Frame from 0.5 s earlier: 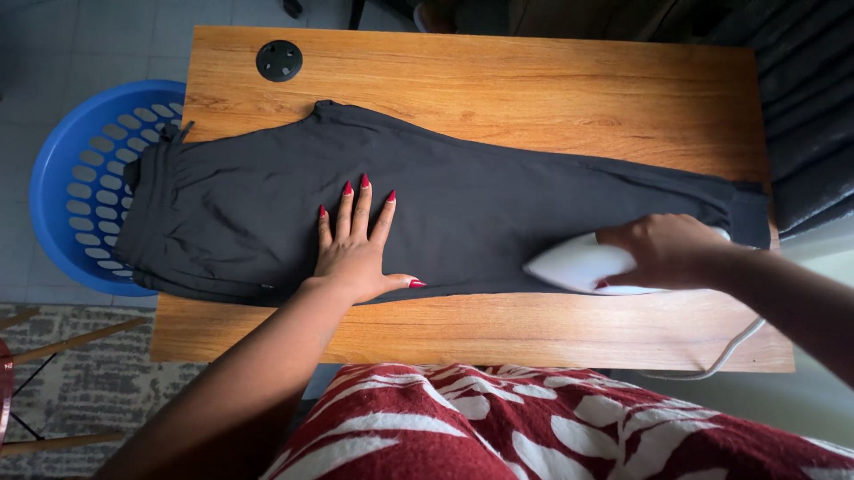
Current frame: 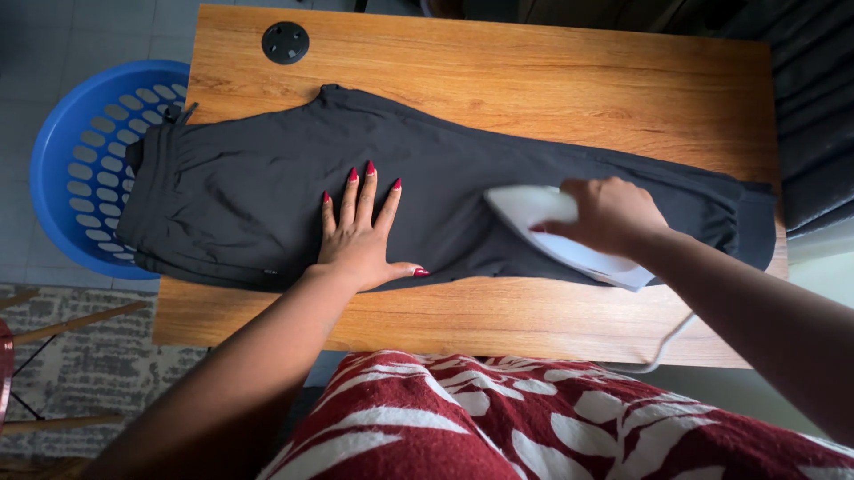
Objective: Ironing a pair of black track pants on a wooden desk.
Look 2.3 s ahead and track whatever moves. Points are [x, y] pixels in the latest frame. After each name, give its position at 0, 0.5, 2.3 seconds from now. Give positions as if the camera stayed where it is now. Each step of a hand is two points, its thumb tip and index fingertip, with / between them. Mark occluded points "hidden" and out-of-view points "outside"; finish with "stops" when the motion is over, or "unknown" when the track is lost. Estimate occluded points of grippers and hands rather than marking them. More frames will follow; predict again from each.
white clothes iron: [571, 235] [554, 244] [813, 336]
left hand: [419, 276]/[395, 182] [411, 276]/[382, 180] [445, 283]/[434, 208]
right hand: [532, 238]/[556, 195] [526, 264]/[533, 213] [833, 352]/[807, 354]

